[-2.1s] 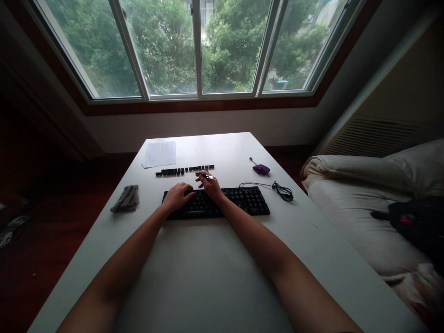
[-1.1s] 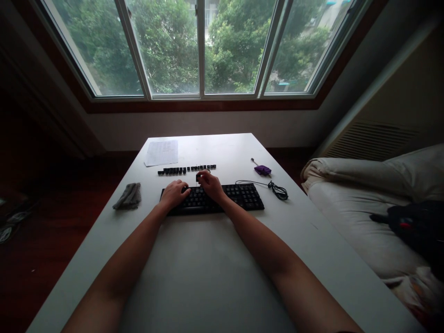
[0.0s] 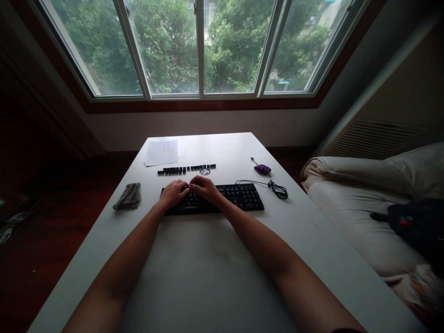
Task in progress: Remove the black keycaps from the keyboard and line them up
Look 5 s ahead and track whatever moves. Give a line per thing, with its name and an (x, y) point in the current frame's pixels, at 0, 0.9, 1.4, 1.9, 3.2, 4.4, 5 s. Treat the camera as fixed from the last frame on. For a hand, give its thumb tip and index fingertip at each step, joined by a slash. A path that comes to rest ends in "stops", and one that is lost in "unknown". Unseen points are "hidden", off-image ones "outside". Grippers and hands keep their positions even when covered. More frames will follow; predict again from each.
left hand: (189, 189)/(189, 187) (188, 189)/(188, 187) (189, 189)/(189, 188) (189, 189)/(190, 187) (194, 187)/(195, 183) (192, 186)/(193, 178) (195, 190)/(197, 184)
right hand: (191, 186)/(192, 186) (189, 180)/(188, 187) (200, 171)/(202, 182) (204, 172)/(206, 182) (202, 173)/(201, 177) (199, 177)/(200, 181) (200, 176)/(200, 183)

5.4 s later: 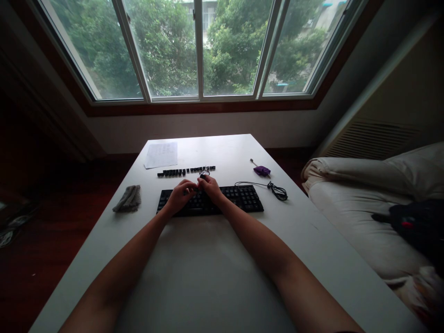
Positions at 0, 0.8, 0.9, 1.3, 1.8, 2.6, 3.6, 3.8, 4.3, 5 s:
black keycap: (191, 189) (186, 183) (184, 179) (184, 173) (188, 171) (188, 171) (183, 172) stops
left hand: (196, 193)/(198, 188) (188, 185)/(188, 180) (186, 183)/(186, 178) (185, 176)/(186, 172) (188, 174)/(190, 171) (188, 174)/(189, 171) (196, 191)/(198, 189) stops
right hand: (199, 179)/(199, 185) (199, 179)/(199, 184) (199, 179)/(199, 183) (198, 179)/(199, 183) (199, 179)/(200, 183) (198, 180)/(200, 183) (201, 179)/(200, 176) (201, 181)/(199, 179) (200, 185)/(199, 184) (197, 186)/(196, 185)

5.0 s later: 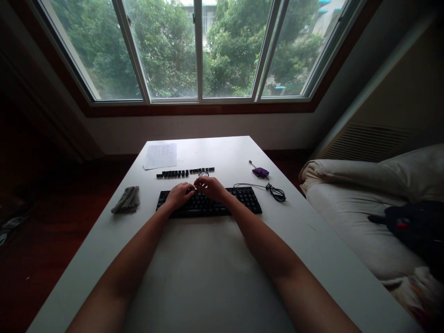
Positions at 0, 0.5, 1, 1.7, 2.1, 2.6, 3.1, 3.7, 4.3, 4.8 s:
right hand: (197, 187)/(195, 186) (201, 182)/(201, 182) (203, 182)/(203, 183) (204, 184)/(206, 187) (203, 186)/(203, 187) (196, 190)/(197, 191) (194, 193)/(195, 192) (203, 189)/(199, 187) (202, 183)/(204, 190) (208, 180)/(206, 189)

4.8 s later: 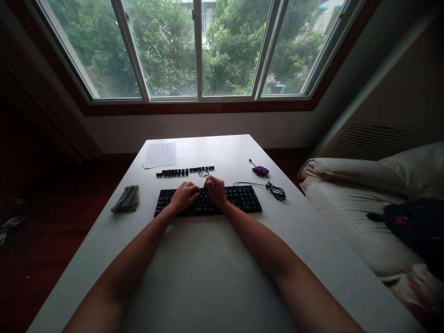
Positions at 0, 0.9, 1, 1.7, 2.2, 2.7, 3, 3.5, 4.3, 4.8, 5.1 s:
right hand: (208, 179)/(207, 188) (196, 188)/(200, 189) (197, 187)/(199, 188) (202, 182)/(202, 184) (207, 179)/(208, 182) (203, 183)/(204, 183) stops

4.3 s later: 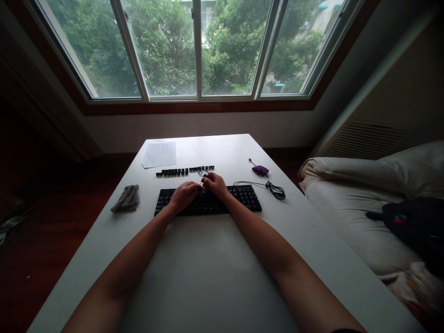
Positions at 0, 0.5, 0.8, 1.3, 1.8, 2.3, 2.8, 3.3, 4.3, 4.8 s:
left hand: (198, 192)/(202, 189) (198, 191)/(202, 188) (198, 191)/(202, 187) (199, 192)/(203, 187) (199, 192)/(203, 188) (199, 192)/(204, 188) (199, 193)/(204, 188) (199, 192)/(203, 190) (194, 188)/(193, 183) (195, 188)/(195, 182)

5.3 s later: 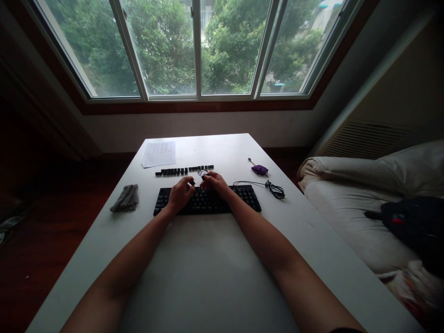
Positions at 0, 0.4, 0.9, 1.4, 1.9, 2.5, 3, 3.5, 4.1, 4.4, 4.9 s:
black keycap: (192, 183) (192, 183) (196, 182) (191, 181) (191, 181) (193, 182) (194, 183) (184, 175) (187, 170) stops
left hand: (192, 187)/(194, 181) (193, 187)/(194, 182) (195, 185)/(197, 181) (193, 183)/(193, 178) (193, 184)/(193, 179) (196, 186)/(194, 179) (196, 185)/(197, 181) (186, 178)/(184, 173) (189, 175)/(189, 170) stops

